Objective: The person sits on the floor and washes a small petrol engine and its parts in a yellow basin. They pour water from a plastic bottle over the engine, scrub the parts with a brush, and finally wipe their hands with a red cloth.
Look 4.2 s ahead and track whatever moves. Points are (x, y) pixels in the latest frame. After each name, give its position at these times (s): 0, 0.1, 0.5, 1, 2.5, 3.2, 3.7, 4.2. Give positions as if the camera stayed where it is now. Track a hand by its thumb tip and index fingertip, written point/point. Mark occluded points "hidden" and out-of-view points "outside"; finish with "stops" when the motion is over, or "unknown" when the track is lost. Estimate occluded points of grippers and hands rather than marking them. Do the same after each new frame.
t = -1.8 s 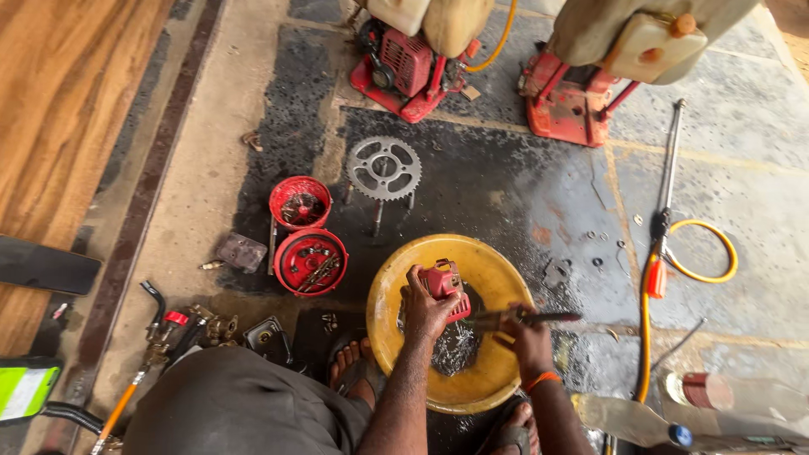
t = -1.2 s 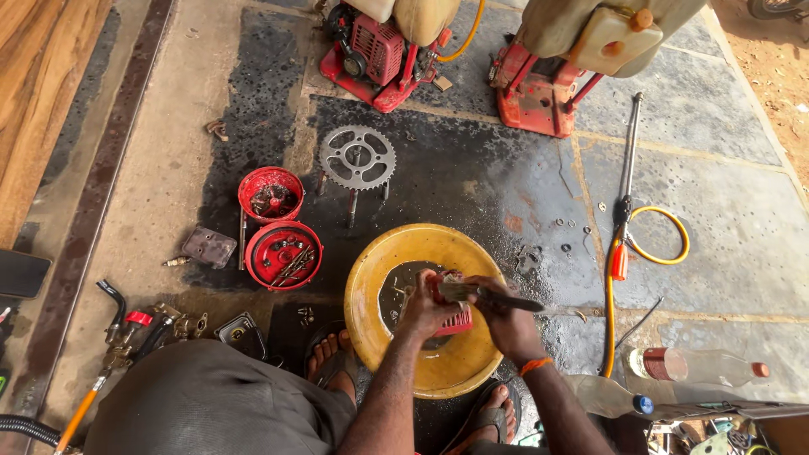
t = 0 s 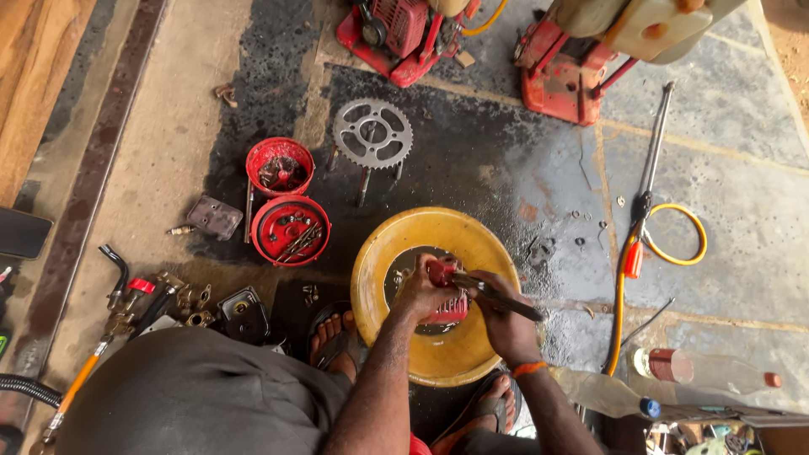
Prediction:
red slotted plastic engine cover: (445, 293) (443, 292) (424, 279) (433, 280) (456, 317) (454, 300) (467, 293) (468, 295)
black-handled paintbrush: (496, 296) (489, 293) (480, 313) (521, 289) (489, 350) (493, 330) (486, 306) (498, 306)
left hand: (465, 292)/(433, 256) (461, 289)/(429, 256) (428, 259)/(401, 256) (431, 250)/(424, 249) (470, 276)/(473, 287) (466, 256)/(474, 267) (465, 251)/(480, 255) (469, 256)/(479, 258)
right hand: (475, 295)/(476, 277) (477, 295)/(478, 278) (467, 307)/(472, 301) (498, 284)/(495, 272) (472, 320)/(468, 305) (467, 308)/(469, 297) (472, 312)/(468, 301) (481, 310)/(475, 299)

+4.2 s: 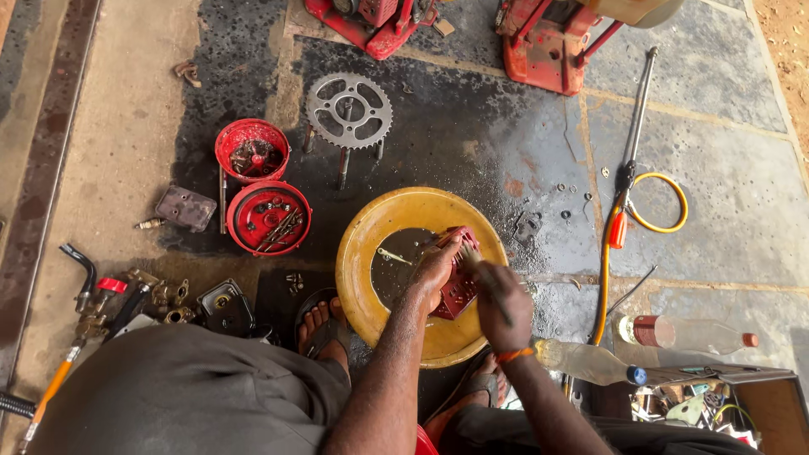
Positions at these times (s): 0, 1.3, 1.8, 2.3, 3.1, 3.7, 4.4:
red slotted plastic engine cover: (456, 273) (448, 259) (449, 257) (473, 242) (462, 225) (462, 226) (447, 215)
black-handled paintbrush: (487, 283) (487, 280) (480, 277) (475, 294) (529, 284) (500, 287) (495, 290)
left hand: (456, 233)/(466, 235) (437, 217)/(447, 221) (439, 220)/(449, 223) (448, 221)/(474, 239) (465, 221)/(478, 221) (459, 220)/(474, 220) (445, 210)/(453, 205)
right hand: (469, 289)/(463, 277) (465, 295)/(461, 278) (464, 298)/(458, 286) (457, 288)/(454, 269) (489, 271)/(496, 258) (492, 269)/(496, 263) (466, 282)/(463, 290)

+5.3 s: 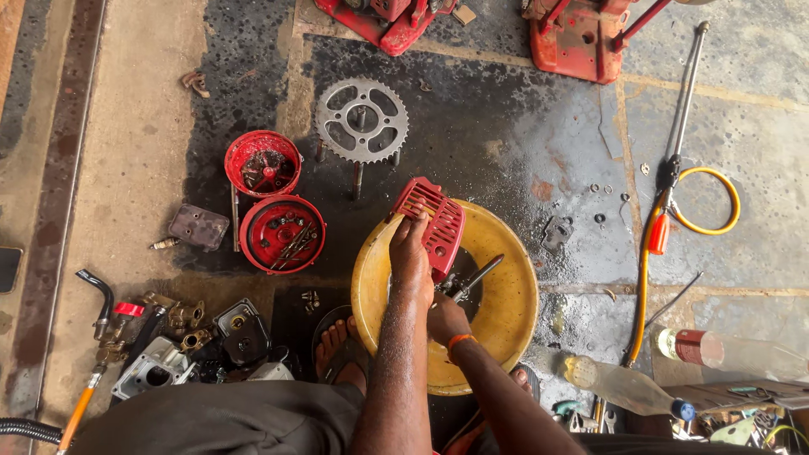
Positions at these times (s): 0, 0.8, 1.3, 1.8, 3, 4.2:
red slotted plastic engine cover: (432, 225) (499, 259) (497, 264) (491, 265) (514, 273) (524, 278)
green toothbrush: hidden (502, 340) (492, 339) (474, 308) (530, 314) (537, 314)
left hand: (421, 214)/(422, 202) (479, 240)/(497, 243) (488, 243)/(510, 249) (471, 229)/(504, 227) (503, 246)/(511, 254) (518, 257)/(514, 285)
right hand: (415, 307)/(423, 295) (508, 343)/(495, 354) (505, 347)/(503, 347) (486, 306)/(485, 307) (533, 328)/(536, 329) (538, 321)/(543, 335)

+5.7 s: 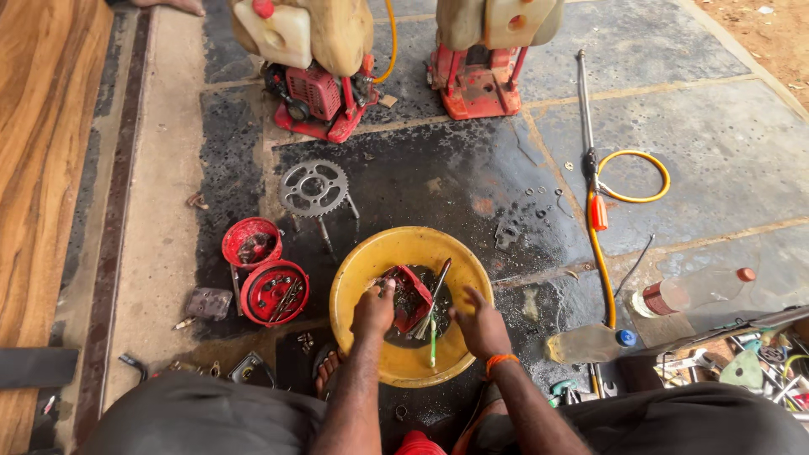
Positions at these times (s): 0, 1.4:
right hand: (446, 303)/(455, 279) outside

